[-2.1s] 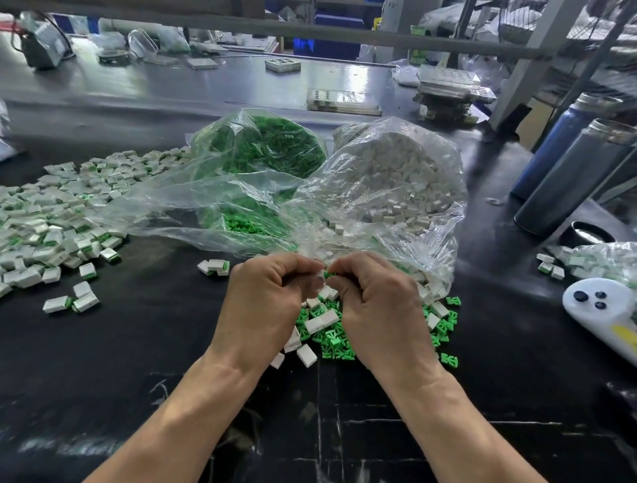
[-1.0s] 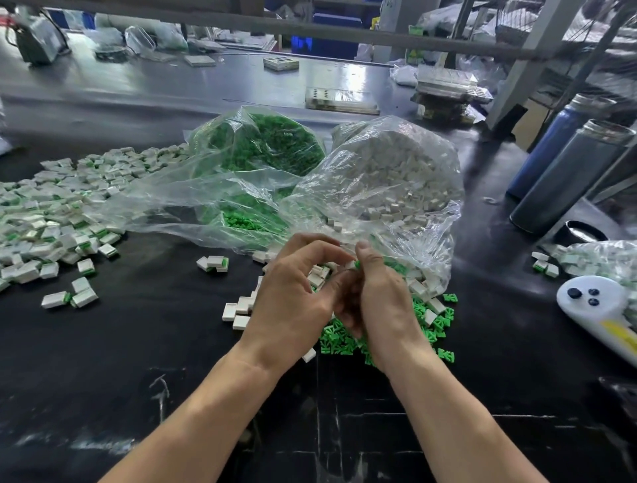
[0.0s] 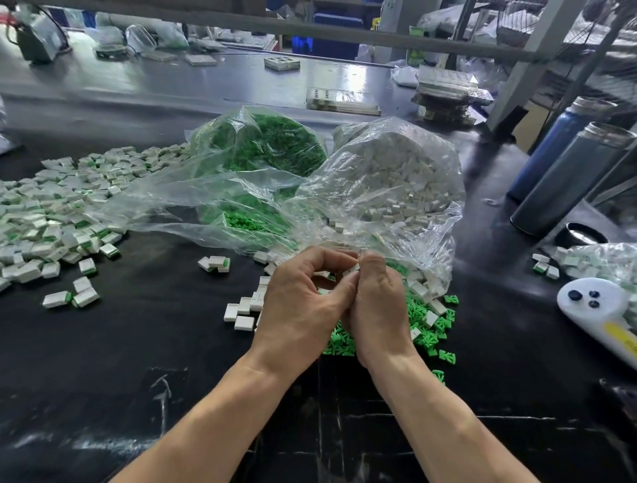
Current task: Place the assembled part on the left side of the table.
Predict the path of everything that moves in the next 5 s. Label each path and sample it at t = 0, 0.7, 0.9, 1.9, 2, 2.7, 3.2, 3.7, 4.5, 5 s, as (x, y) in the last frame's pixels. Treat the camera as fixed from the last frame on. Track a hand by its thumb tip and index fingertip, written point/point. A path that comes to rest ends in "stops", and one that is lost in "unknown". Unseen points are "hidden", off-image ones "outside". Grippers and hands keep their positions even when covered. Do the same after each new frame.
white plastic block: (353, 269) (298, 258) (247, 262) hidden hidden hidden (229, 272) stops
white plastic block: hidden hidden hidden (277, 280) (276, 281) (297, 264) (316, 273) (326, 261) (323, 274) (327, 271)
left hand: (362, 273)/(359, 271) (308, 265)/(305, 253) (253, 259)/(252, 260) (284, 278)/(277, 276) (289, 284)/(283, 272) (303, 272)/(297, 253) (324, 278)/(314, 269) (325, 262)/(320, 257) (326, 277)/(327, 271) (329, 273)/(329, 268)
right hand: (366, 248)/(324, 253) (351, 252)/(346, 263) (356, 252)/(349, 270) (353, 276)/(355, 286) (350, 289)/(349, 291) (346, 294)/(351, 298) (340, 268)/(345, 269) (348, 265)/(347, 259) (337, 279)/(335, 273) (339, 271)/(337, 267)

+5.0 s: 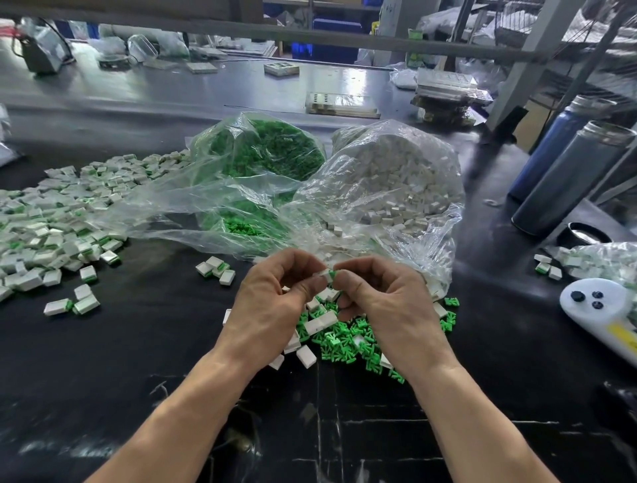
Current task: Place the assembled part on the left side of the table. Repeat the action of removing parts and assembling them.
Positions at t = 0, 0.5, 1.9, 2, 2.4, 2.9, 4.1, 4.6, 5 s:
white plastic block: (324, 275) (321, 278) (353, 278) (354, 279) (356, 275) (355, 271) (297, 267) hidden hidden
small green clip: (331, 273) (329, 276) (363, 276) (363, 276) (364, 272) (362, 268) hidden hidden hidden
left hand: (327, 278)/(326, 272) (315, 283)/(328, 274) (362, 282)/(360, 279) (363, 283)/(360, 280) (362, 279)/(358, 277) (363, 275)/(360, 272) (306, 273)/(305, 263) (241, 264)/(239, 258) (236, 261)/(240, 258)
right hand: (337, 275)/(335, 271) (337, 280)/(332, 274) (368, 248)/(328, 264) (369, 250)/(330, 260) (369, 251)/(328, 261) (369, 248)/(326, 262) (369, 245)/(347, 275) (363, 253)/(346, 282) (368, 250)/(348, 281)

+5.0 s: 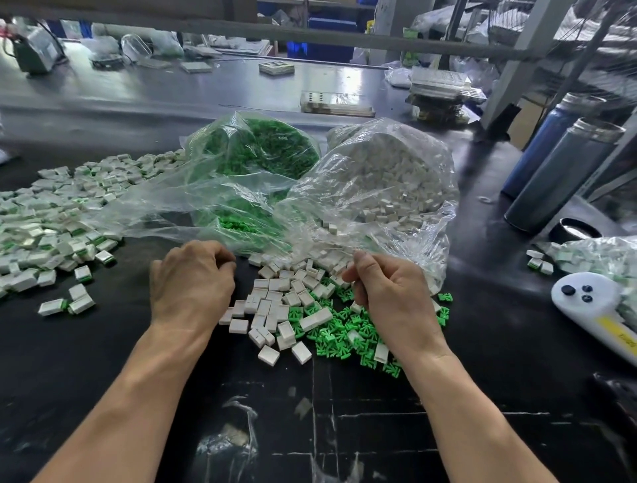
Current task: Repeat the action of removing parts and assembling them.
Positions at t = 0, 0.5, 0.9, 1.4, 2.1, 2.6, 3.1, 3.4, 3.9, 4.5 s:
white plastic block: hidden hidden hidden (261, 297) (287, 258) (318, 264) (312, 262) (323, 273) (316, 263) (319, 270)
left hand: (232, 259)/(235, 257) (246, 280)/(250, 280) (255, 286)/(259, 281) (258, 299)/(264, 292) (293, 263)/(294, 250) (325, 273)/(328, 249) (323, 266)/(308, 260) (334, 280)/(325, 270) (324, 267)/(318, 264) (330, 277)/(328, 276)
right hand: (361, 247)/(342, 277) (357, 250)/(341, 280) (343, 277)/(347, 292) (328, 311)/(315, 305) (333, 272)/(330, 263) (322, 266)/(326, 263) (331, 264)/(334, 259) (335, 262)/(337, 256) (335, 260)/(337, 258) (331, 268)/(333, 264)

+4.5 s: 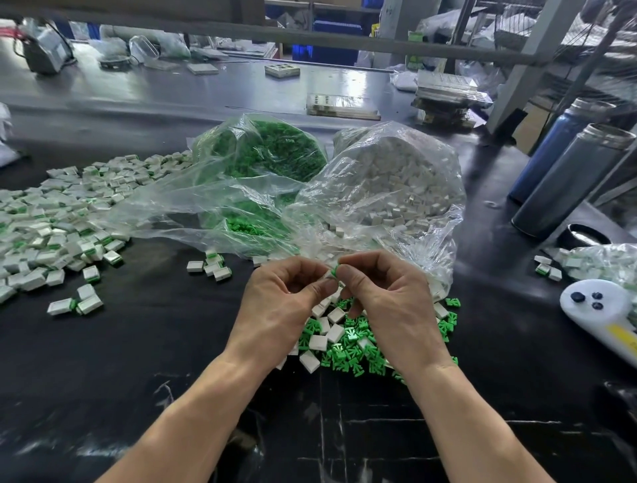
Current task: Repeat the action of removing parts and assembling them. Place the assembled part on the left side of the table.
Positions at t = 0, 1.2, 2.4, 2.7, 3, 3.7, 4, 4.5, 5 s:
white plastic block: (327, 274) (320, 277) (345, 269) (351, 272) (356, 272) (350, 266) (330, 257) (255, 265) hidden
small green clip: (333, 271) (327, 274) (355, 266) (357, 269) (362, 269) (359, 263) (336, 254) hidden hidden
left hand: (338, 280)/(337, 279) (326, 285)/(328, 276) (354, 275)/(354, 270) (358, 276)/(358, 270) (362, 277)/(359, 269) (356, 272)/(353, 266) (341, 261)/(337, 257) (263, 264)/(262, 263) (226, 255)/(223, 257)
right hand: (340, 272)/(341, 268) (328, 282)/(325, 273) (368, 244)/(329, 287) (366, 243)/(321, 264) (373, 248)/(328, 263) (372, 234)/(324, 264) (343, 252)/(339, 254) (345, 264)/(344, 265) (343, 274)/(343, 276)

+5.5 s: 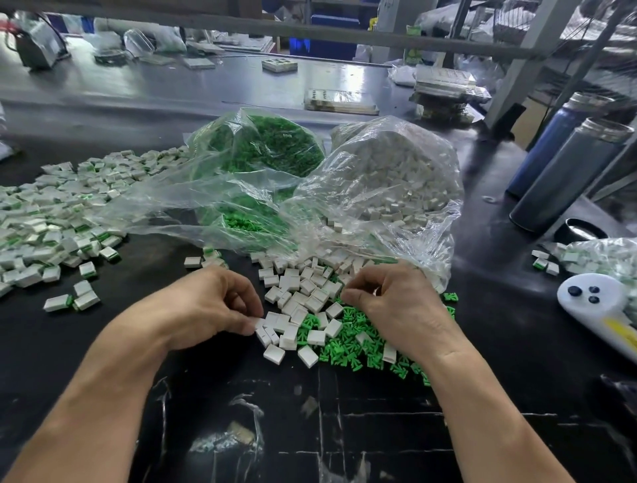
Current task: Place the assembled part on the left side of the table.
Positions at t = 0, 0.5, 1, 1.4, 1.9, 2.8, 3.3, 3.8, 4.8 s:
white plastic block: (257, 323) (290, 272) (323, 273) (337, 272) (334, 269) (328, 273) (331, 272) (327, 275) (330, 264)
small green clip: hidden hidden (333, 265) (345, 259) (339, 264) (334, 268) (336, 269) (333, 273) (337, 262)
left hand: (255, 333)/(261, 321) (297, 277)/(292, 266) (330, 276)/(334, 258) (341, 287)/(344, 259) (340, 278)/(336, 257) (333, 275)/(333, 266) (334, 276)/(337, 268) (325, 278)/(335, 267) (325, 269)/(332, 266)
right hand: (339, 288)/(344, 293) (337, 307)/(346, 306) (339, 264)/(341, 264) (352, 256)/(351, 258) (347, 260)/(347, 261) (340, 267)/(343, 267) (342, 273)/(341, 270) (338, 278)/(335, 271) (346, 255)/(337, 260)

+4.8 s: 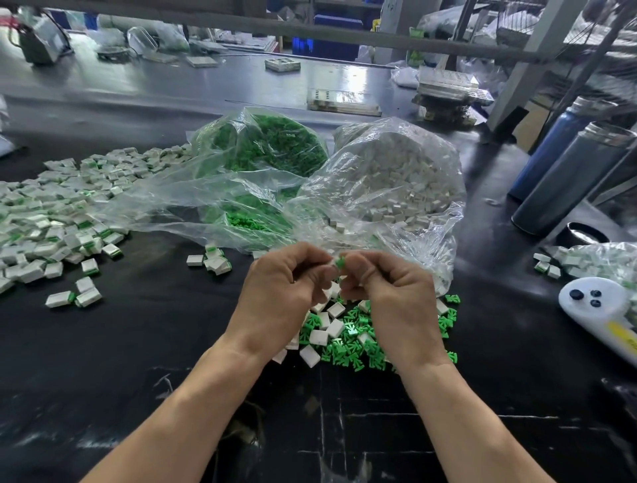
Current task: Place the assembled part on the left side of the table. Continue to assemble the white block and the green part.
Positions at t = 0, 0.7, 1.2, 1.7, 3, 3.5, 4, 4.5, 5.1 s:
white plastic block: (333, 264) (356, 272) (364, 270) (364, 270) (338, 257) (262, 257) (213, 256) stops
small green clip: (340, 262) (363, 269) (371, 268) (370, 268) (343, 255) (273, 255) (216, 255) hidden hidden
white plastic block: hidden hidden hidden hidden hidden (265, 336) (265, 336) (268, 333) (288, 277)
left hand: (328, 269)/(335, 267) (360, 277)/(360, 274) (367, 278)/(365, 269) (370, 279)/(371, 273) (342, 264)/(341, 261) (268, 258)/(266, 260) (222, 258)/(227, 249) (284, 344)/(268, 326) (296, 281)/(293, 268)
right hand: (350, 256)/(340, 261) (372, 241)/(331, 278) (375, 241)/(333, 270) (374, 251)/(330, 253) (346, 258)/(345, 257) (352, 260)/(350, 273) (357, 263)/(356, 280) (345, 298)/(346, 297) (337, 298)/(339, 288)

